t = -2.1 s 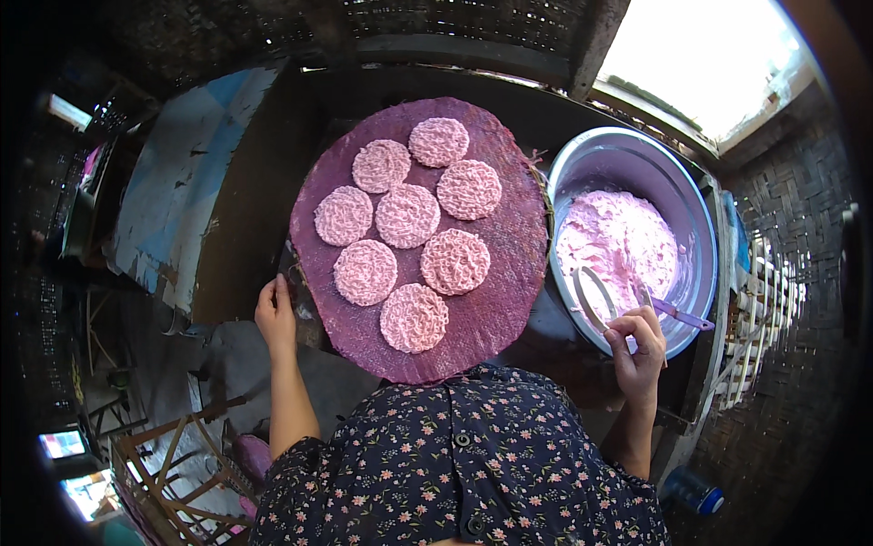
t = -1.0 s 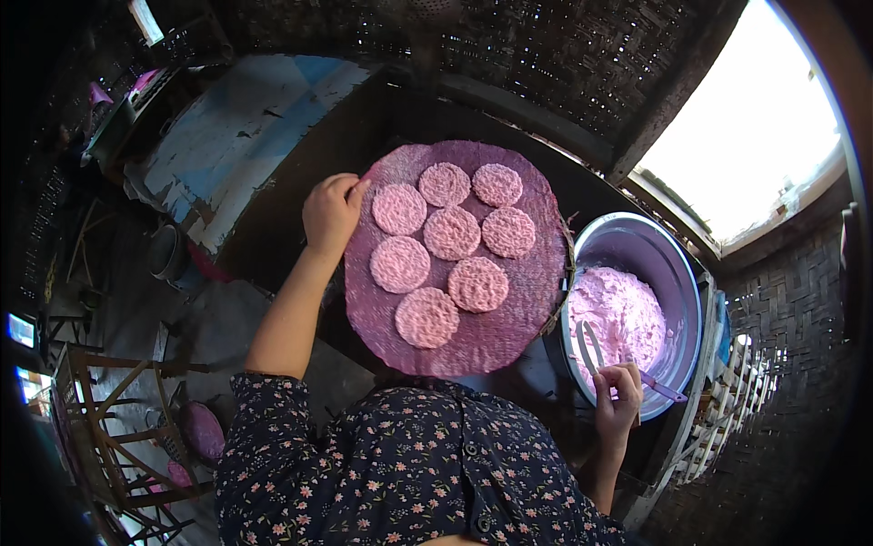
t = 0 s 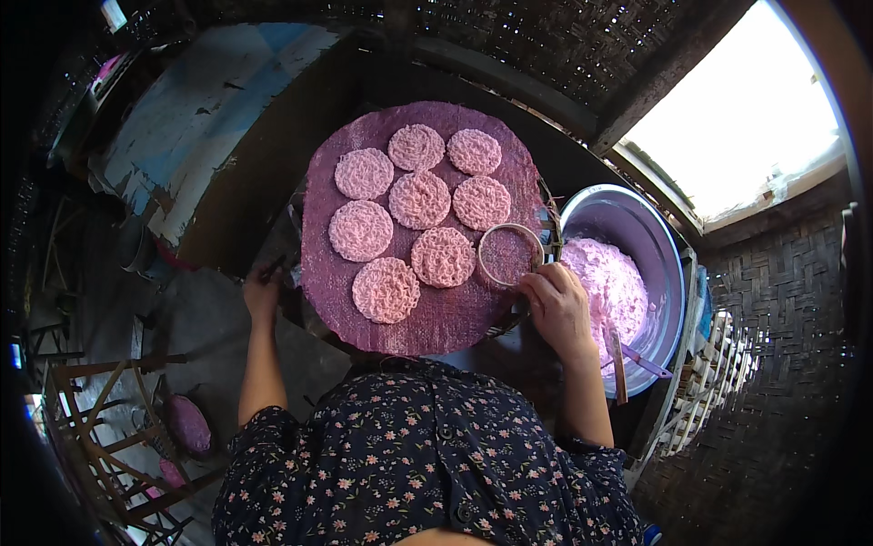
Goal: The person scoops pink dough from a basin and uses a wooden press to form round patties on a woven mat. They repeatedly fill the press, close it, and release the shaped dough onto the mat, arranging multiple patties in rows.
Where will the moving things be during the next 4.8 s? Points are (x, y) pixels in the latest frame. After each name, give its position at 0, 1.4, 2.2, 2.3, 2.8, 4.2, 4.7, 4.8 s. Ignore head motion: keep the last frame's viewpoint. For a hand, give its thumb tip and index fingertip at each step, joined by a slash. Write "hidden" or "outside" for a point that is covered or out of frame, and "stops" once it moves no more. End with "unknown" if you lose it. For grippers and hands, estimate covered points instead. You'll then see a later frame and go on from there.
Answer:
wooden press half with plunger: hidden (263, 284) (193, 306) (188, 309) (210, 289) (563, 215) (569, 201) (575, 213)
wooden press half with metal barrel: hidden (242, 302) hidden hidden hidden (522, 238) (535, 218) (541, 227)
left hand: (279, 270)/(268, 263) (250, 304)/(239, 282) (193, 262)/(184, 250) (192, 260)/(181, 248) (216, 280)/(183, 237) (426, 83)/(479, 86) (444, 77)/(488, 83) (451, 87)/(494, 95)
right hand: (530, 291)/(528, 281) (556, 255)/(558, 248) (538, 251)/(554, 260) (539, 250)/(554, 260) (527, 270)/(530, 252) (612, 260)/(563, 282) (605, 245)/(587, 259) (610, 257)/(591, 271)

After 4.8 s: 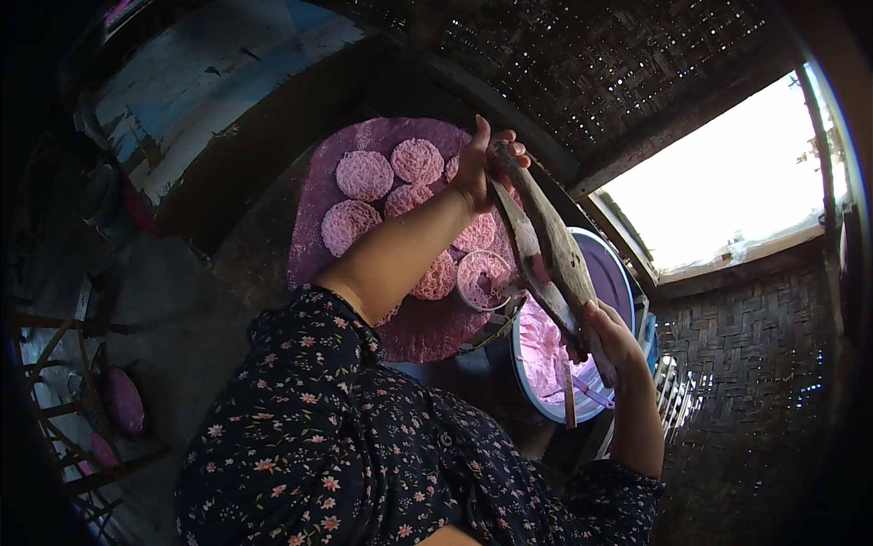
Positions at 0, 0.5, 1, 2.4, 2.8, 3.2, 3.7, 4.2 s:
wooden press half with plunger: (562, 255) (540, 256) (589, 220) (230, 310) (247, 309) (250, 312) (261, 316) (281, 305)
wooden press half with metal barrel: (529, 262) (511, 263) (557, 221) hidden hidden hidden (250, 304) (267, 289)
left hand: (472, 115)/(509, 133) (453, 106)/(493, 127) (495, 110)/(526, 133) (240, 320)/(244, 305) (257, 326)/(258, 305) (258, 322)/(260, 302) (267, 313)/(269, 290) (277, 291)/(279, 265)
right hand: (589, 298)/(566, 307) (560, 306)/(546, 303) (599, 285)/(573, 257) (508, 290)/(513, 298) (509, 284)/(513, 293) (513, 284)/(518, 288) (513, 280)/(518, 284) (514, 277)/(519, 281)

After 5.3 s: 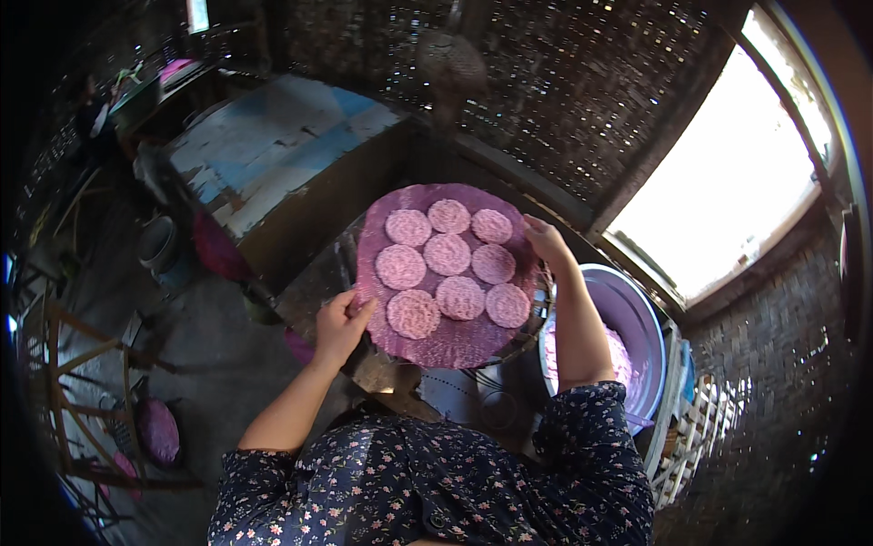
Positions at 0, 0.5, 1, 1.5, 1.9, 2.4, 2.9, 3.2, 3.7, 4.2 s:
round purple mat with dough patties: (446, 273) (442, 241) (278, 112) (265, 109) stops
round bright pink mat: hidden hidden hidden hidden (226, 248) (240, 242) (238, 248) (234, 246) (177, 234) (257, 222)
round pink mat with dark stains: hidden hidden hidden hidden hidden (226, 239) (226, 241) (221, 238) (161, 227) (208, 204)
left hand: (373, 301)/(364, 298) (350, 233)/(356, 213) (225, 106)/(230, 94) (204, 120)/(195, 114) (205, 246)/(207, 249) (234, 244)/(224, 248) (217, 236)/(219, 240) (208, 214)/(205, 215) (143, 189)/(135, 190) (251, 137)/(233, 113)
right hand: (522, 223)/(525, 214) (566, 189)/(557, 180) (383, 76)/(381, 68) (357, 102)/(359, 93) (378, 106)/(386, 94) (325, 162)/(316, 145) (435, 312)/(440, 310) (460, 364)/(462, 359) (377, 335)/(380, 322) (311, 218)/(317, 198)

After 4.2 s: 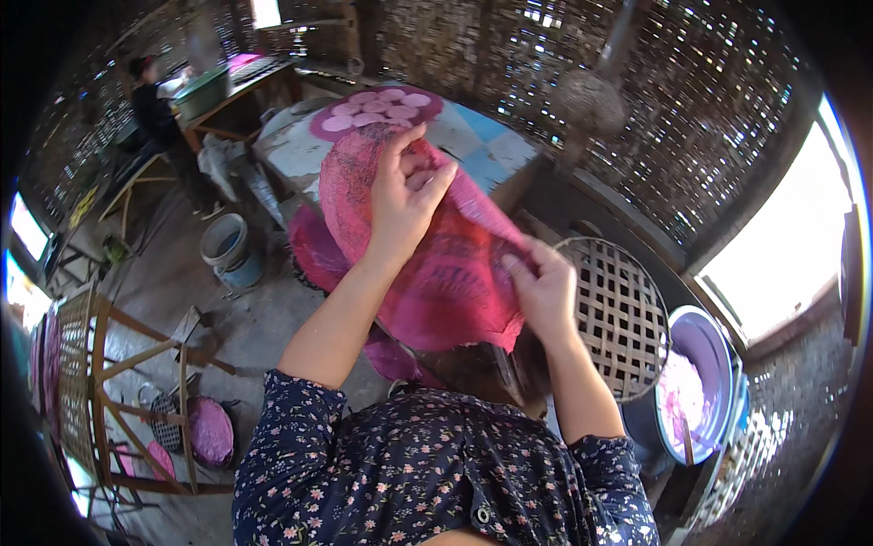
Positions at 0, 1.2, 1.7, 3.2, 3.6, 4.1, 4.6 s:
white ring mold: (607, 435) (607, 435) (607, 435) (593, 346) (597, 357) (604, 362) (604, 362)
wooden press half with plunger: (510, 371) (510, 371) (510, 371) (510, 371) (510, 371) (492, 350) (628, 333)
wooden press half with metal barrel: (486, 331) (486, 331) (486, 331) (486, 331) (483, 329) (440, 342) (580, 325)
round bright pink mat: (436, 259) (592, 335) (608, 320) stops
round pink mat with dark stains: (402, 239) (612, 230) (254, 206) (328, 268) stops
left hand: (453, 165)/(420, 128) (551, 227)/(541, 227) (235, 270)/(217, 271) (409, 340)/(403, 327) (468, 343)/(465, 323) (442, 364)/(445, 334) (572, 331)/(596, 284)
right hand: (507, 264)/(511, 242) (665, 343)/(660, 345) (681, 345)/(686, 349) (595, 380)/(599, 371) (604, 387)/(606, 378) (639, 392)/(640, 379) (624, 390)/(579, 393)

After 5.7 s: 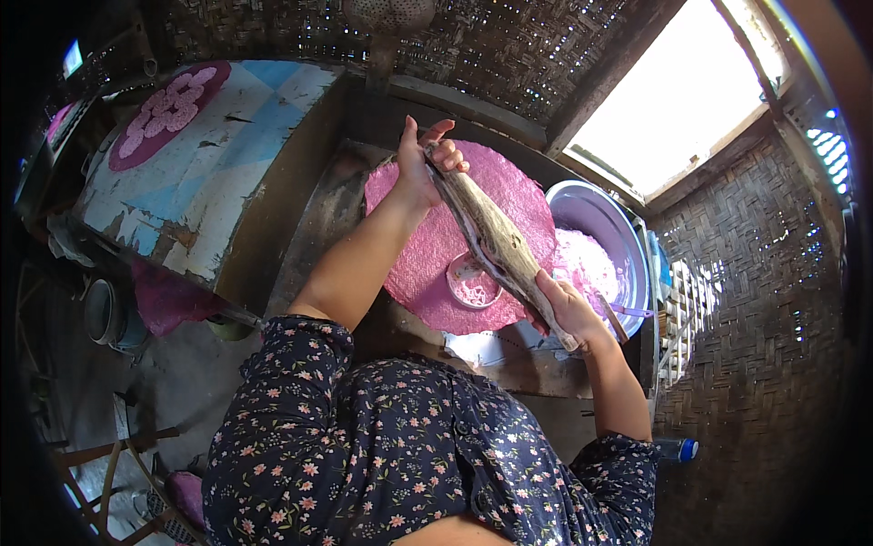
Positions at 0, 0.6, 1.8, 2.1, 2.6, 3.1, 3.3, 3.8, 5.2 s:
wooden press half with plunger: (503, 243) (515, 260) (667, 296) (671, 265) (605, 240) (566, 257) (567, 260) (566, 262) (584, 288)
wooden press half with metal barrel: (482, 255) (490, 264) (596, 266) (632, 262) (604, 260) (562, 246) (561, 249) (554, 253) (589, 238)
wooden spatula: (611, 317) (611, 317) (611, 317) (611, 317) (600, 314) (587, 324) (563, 325) (573, 323) (666, 254)
left hand: (407, 117)/(452, 122) (432, 115)/(496, 132) (578, 275)/(572, 252) (627, 249)/(628, 238) (513, 246)/(504, 218) (449, 288)/(452, 244) (451, 286)/(446, 250) (438, 297)/(431, 261) (574, 258)/(573, 235)
right hand: (539, 273)/(528, 312) (554, 307)/(542, 327) (695, 280)/(711, 241) (735, 297)/(739, 294) (587, 316)/(589, 320) (591, 334)/(584, 331) (566, 333)/(562, 334) (574, 333)/(571, 332) (662, 282)/(640, 267)

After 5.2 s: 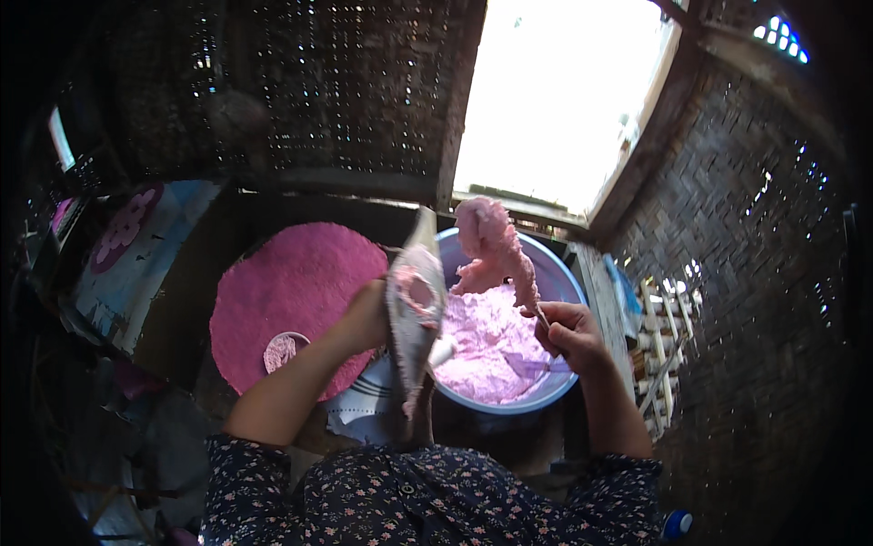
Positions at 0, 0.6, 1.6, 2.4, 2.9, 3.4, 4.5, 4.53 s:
wooden press half with plunger: (431, 358) (403, 373) (412, 355) (403, 342) (442, 331) (452, 349) (388, 363) (378, 364)
wooden press half with metal barrel: (416, 296) (433, 313) (408, 289) (378, 256) (423, 265) (444, 275) (282, 355) (283, 350)
wooden spatula: (527, 289) (547, 294) (537, 289) (576, 263) (514, 266) (503, 277) (468, 432) (468, 432)
left hand: (416, 323)/(416, 296) (424, 329)/(429, 299) (411, 305)/(412, 281) (401, 271)/(409, 250) (416, 266)/(426, 258) (441, 287)/(441, 268) (289, 343)/(313, 329) (284, 332)/(311, 332)
right hand: (546, 330)/(522, 314) (568, 305)/(565, 281) (560, 304)/(567, 282) (574, 273)/(582, 263) (532, 305)/(542, 297) (517, 307)/(527, 296) (450, 359)/(384, 338) (432, 363)/(376, 343)

